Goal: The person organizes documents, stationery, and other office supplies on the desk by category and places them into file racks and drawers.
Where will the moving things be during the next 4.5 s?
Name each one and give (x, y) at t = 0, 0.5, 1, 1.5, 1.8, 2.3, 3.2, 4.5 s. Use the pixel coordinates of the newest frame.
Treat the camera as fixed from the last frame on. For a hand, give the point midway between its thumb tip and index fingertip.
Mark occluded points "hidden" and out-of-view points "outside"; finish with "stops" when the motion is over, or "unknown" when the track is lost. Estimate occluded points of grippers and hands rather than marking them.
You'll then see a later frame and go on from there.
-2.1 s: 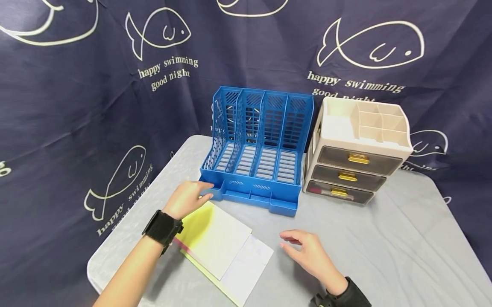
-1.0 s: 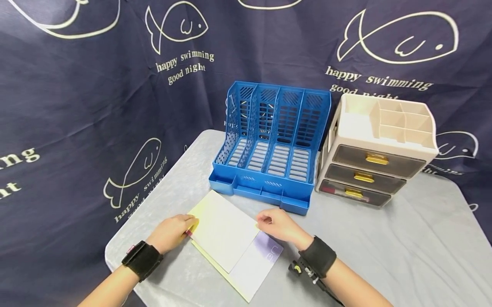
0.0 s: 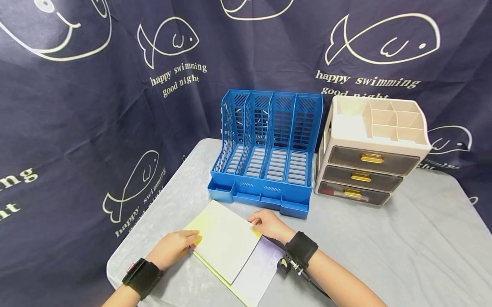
yellow notebook with pink spine: (222, 239) (219, 242) (229, 238) (254, 218) (268, 206) (295, 205) (321, 212) (308, 186)
left hand: (191, 245) (185, 245) (191, 238) (208, 211) (224, 204) (263, 212) (284, 222) (276, 203)
right hand: (248, 228) (244, 234) (261, 239) (286, 236) (301, 233) (325, 232) (343, 232) (341, 231)

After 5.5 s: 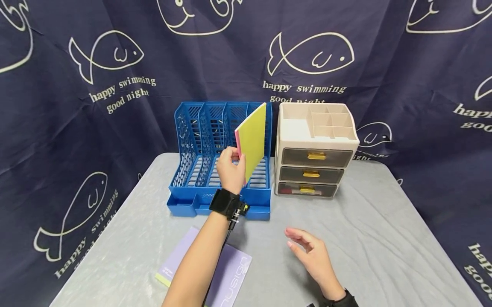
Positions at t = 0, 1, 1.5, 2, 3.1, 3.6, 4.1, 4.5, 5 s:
left hand: (240, 154) (245, 156) (246, 160) (247, 159) (234, 161) (225, 175) (220, 216) (208, 251) (202, 284)
right hand: (286, 239) (287, 242) (288, 243) (287, 243) (288, 243) (281, 247) (276, 249) (261, 248) (247, 247)

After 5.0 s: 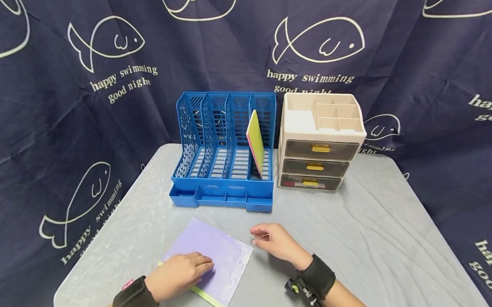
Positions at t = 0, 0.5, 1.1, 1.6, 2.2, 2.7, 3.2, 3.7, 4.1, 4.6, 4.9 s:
purple notebook with green spine: (208, 260) (208, 260) (198, 256) (191, 254) (195, 246) (225, 222) (236, 213) (247, 210) (255, 210) (257, 205) (254, 180)
left hand: (204, 275) (202, 290) (202, 294) (202, 298) (205, 296) (203, 241) (216, 189) (229, 189) (231, 194) (228, 198) (221, 182)
right hand: (248, 240) (239, 244) (236, 248) (233, 247) (245, 240) (269, 224) (288, 224) (296, 226) (300, 227) (300, 225) (305, 219)

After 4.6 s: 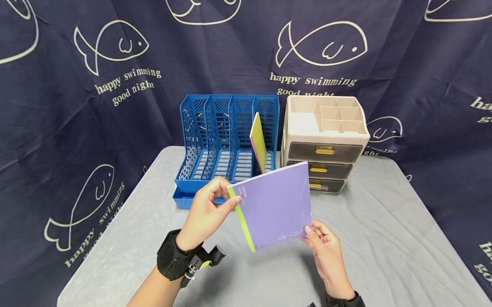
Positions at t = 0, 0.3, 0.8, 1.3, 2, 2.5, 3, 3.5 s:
purple notebook with green spine: (273, 206) (267, 182) (255, 143) (255, 133) (259, 138) (261, 144) stops
left hand: (233, 200) (227, 184) (228, 147) (235, 134) (246, 138) (250, 145) stops

